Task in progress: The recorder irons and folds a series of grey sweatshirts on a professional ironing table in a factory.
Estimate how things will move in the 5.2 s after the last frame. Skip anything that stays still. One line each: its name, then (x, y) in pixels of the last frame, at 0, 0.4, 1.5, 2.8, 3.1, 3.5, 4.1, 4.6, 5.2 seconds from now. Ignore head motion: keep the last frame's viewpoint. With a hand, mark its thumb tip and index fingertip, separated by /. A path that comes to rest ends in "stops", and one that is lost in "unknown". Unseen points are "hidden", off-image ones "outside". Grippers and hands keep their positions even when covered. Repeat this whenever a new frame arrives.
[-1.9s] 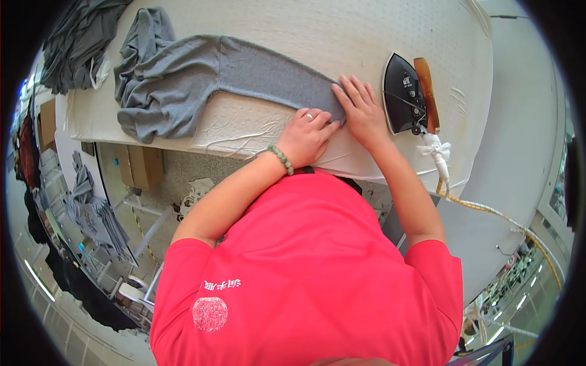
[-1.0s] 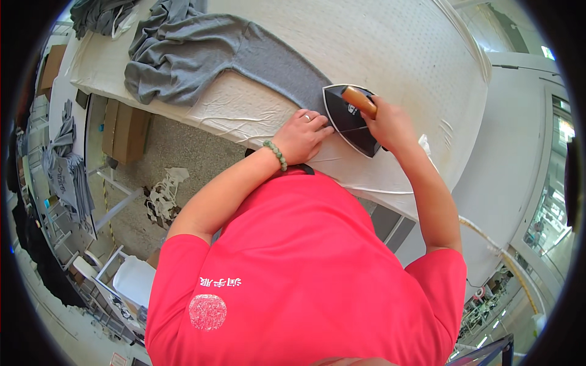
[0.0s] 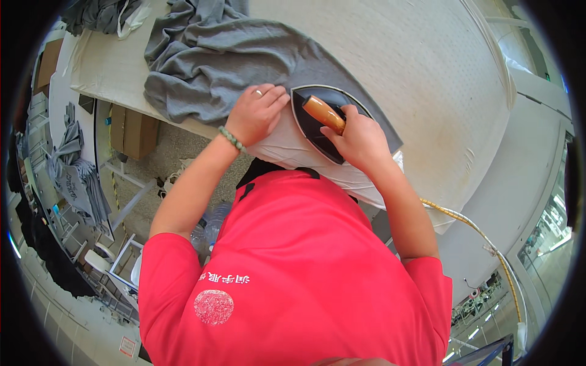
grey hooded sweatshirt: (224, 62) (225, 69) (246, 32) (300, 135) (301, 136) (310, 131) (302, 128) (309, 41) (339, 40)
black steam iron with wooden handle: (325, 119) (327, 89) (443, 159) stops
left hand: (278, 108)/(286, 97) (225, 56)/(227, 44) outside (260, 153)/(249, 150) (249, 166)/(238, 163) (233, 185)/(223, 180) (253, 228)/(252, 225) (101, 98)/(89, 90) unknown
right hand: (328, 128)/(345, 118) (332, 91)/(349, 87) (420, 140)/(425, 141) (383, 160)/(384, 152) (366, 153)/(370, 143) (388, 132)/(389, 124) (314, 88)/(313, 83) (514, 78)/(517, 67) (455, 267)/(468, 281)

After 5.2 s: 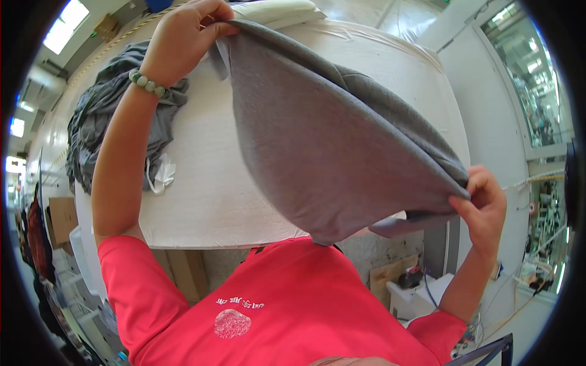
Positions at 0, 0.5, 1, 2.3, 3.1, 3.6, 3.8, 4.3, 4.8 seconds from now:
grey hooded sweatshirt: (330, 142) (386, 147) (346, 149) (320, 157) (314, 162) (315, 159) (319, 157) (324, 165) (321, 167)
left hand: (227, 29)/(224, 22) (380, 46)/(380, 42) (313, 66)/(316, 64) (205, 206)/(205, 205) (277, 243)/(266, 246) (269, 213)/(264, 219) (274, 214)/(269, 219) (276, 219)/(273, 223) (275, 220)/(271, 223)
right hand: (453, 196)/(465, 194) (466, 190)/(468, 190) (335, 228)/(344, 223) (384, 192)/(388, 190) (378, 200)/(381, 197) (383, 189)/(384, 183) (325, 192)/(315, 185) (272, 180)/(265, 181) (258, 186)/(253, 183)

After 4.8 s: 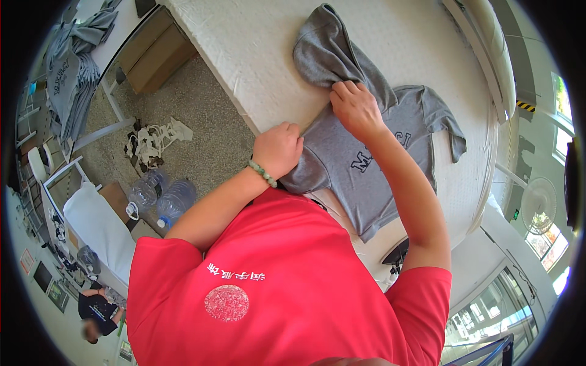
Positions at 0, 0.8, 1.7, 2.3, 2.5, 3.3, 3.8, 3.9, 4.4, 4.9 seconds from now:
grey hooded sweatshirt: (377, 165) (379, 158) (368, 143) (379, 159) (385, 165) (382, 165) (390, 167) (395, 172) (408, 179) (397, 171)
left hand: (301, 141)/(296, 138) (301, 132)/(326, 114) (320, 131)/(322, 120) (430, 177)/(429, 180) (433, 169)/(432, 170) (443, 158)/(444, 160) (462, 150)/(461, 151) (470, 153)/(469, 154) (489, 166)/(490, 173) (475, 182)/(475, 178)
right hand: (334, 104)/(335, 96) (366, 45)/(368, 31) (357, 224)/(361, 225) (351, 227)/(354, 232) (353, 232)/(355, 236) (347, 227)/(353, 231) (353, 236)/(359, 237) (358, 242)/(363, 245) (367, 254)/(371, 260) (365, 251)/(365, 255)

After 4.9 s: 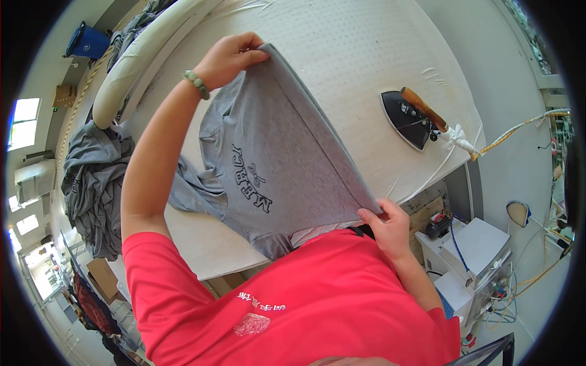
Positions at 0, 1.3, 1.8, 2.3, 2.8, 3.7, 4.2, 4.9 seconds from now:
grey hooded sweatshirt: (270, 169) (290, 158) (280, 158) (286, 158) (277, 161) stops
left hand: (264, 58)/(263, 54) (309, 80)/(300, 79) (320, 99)/(314, 83) (329, 101)/(315, 79) (359, 160)/(345, 136) (363, 199)/(361, 182) (274, 250)/(265, 253) (351, 171)/(343, 151)
right hand: (362, 210)/(369, 208) (321, 87)/(326, 84) (323, 81)/(323, 84) (361, 173)/(360, 172) (315, 147)/(311, 117) (317, 154)/(316, 121) (324, 166)/(319, 140) (354, 162)/(356, 155)

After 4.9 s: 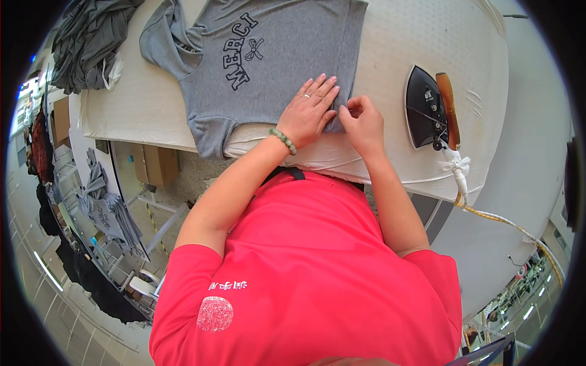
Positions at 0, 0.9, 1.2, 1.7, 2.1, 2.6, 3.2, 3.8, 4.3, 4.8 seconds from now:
grey hooded sweatshirt: (266, 55) (268, 56) (268, 56) (280, 64) (275, 64) (272, 59) (261, 53) stops
left hand: (332, 112)/(338, 87) (338, 144)/(346, 117) (307, 127)/(315, 107) outside outside (192, 34)/(185, 35) (200, 32)/(199, 32) (195, 30)/(191, 28) (198, 33)/(206, 21) (202, 30)/(199, 29)
right hand: (341, 107)/(348, 103) (321, 29)/(338, 4) (331, 28)/(344, 6) (358, 5)/(363, 4) (354, 6)/outside outside outside outside (212, 8)/(203, 2) (222, 6)/(222, 4)

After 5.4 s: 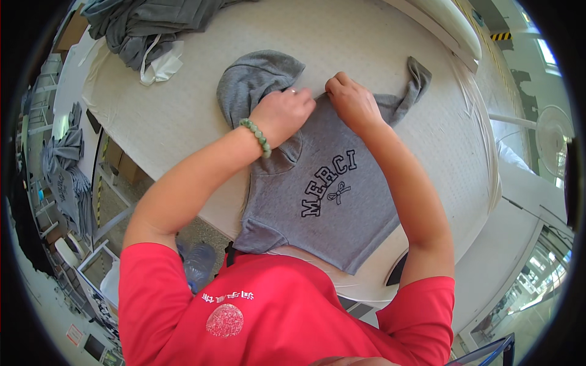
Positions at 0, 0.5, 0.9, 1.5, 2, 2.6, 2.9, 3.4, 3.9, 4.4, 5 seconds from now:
left hand: (295, 111)/(299, 103) (303, 104)/(329, 96) (296, 104)/(323, 95) (329, 100)/(330, 101) (332, 103)/(333, 104) (328, 92)/(328, 90) (331, 87)/(325, 85) (331, 87)/(326, 83) (330, 86)/(329, 86) (311, 110)/(303, 102) (290, 112)/(290, 106)
right hand: (335, 97)/(333, 91) (430, 110)/(436, 89) (383, 137)/(392, 120) (368, 132)/(371, 136) (363, 130)/(367, 135) (343, 137)/(349, 121) (320, 134)/(337, 113) (322, 143)/(339, 121) (323, 124)/(339, 101) (334, 112)/(337, 93) (326, 115)/(335, 90)

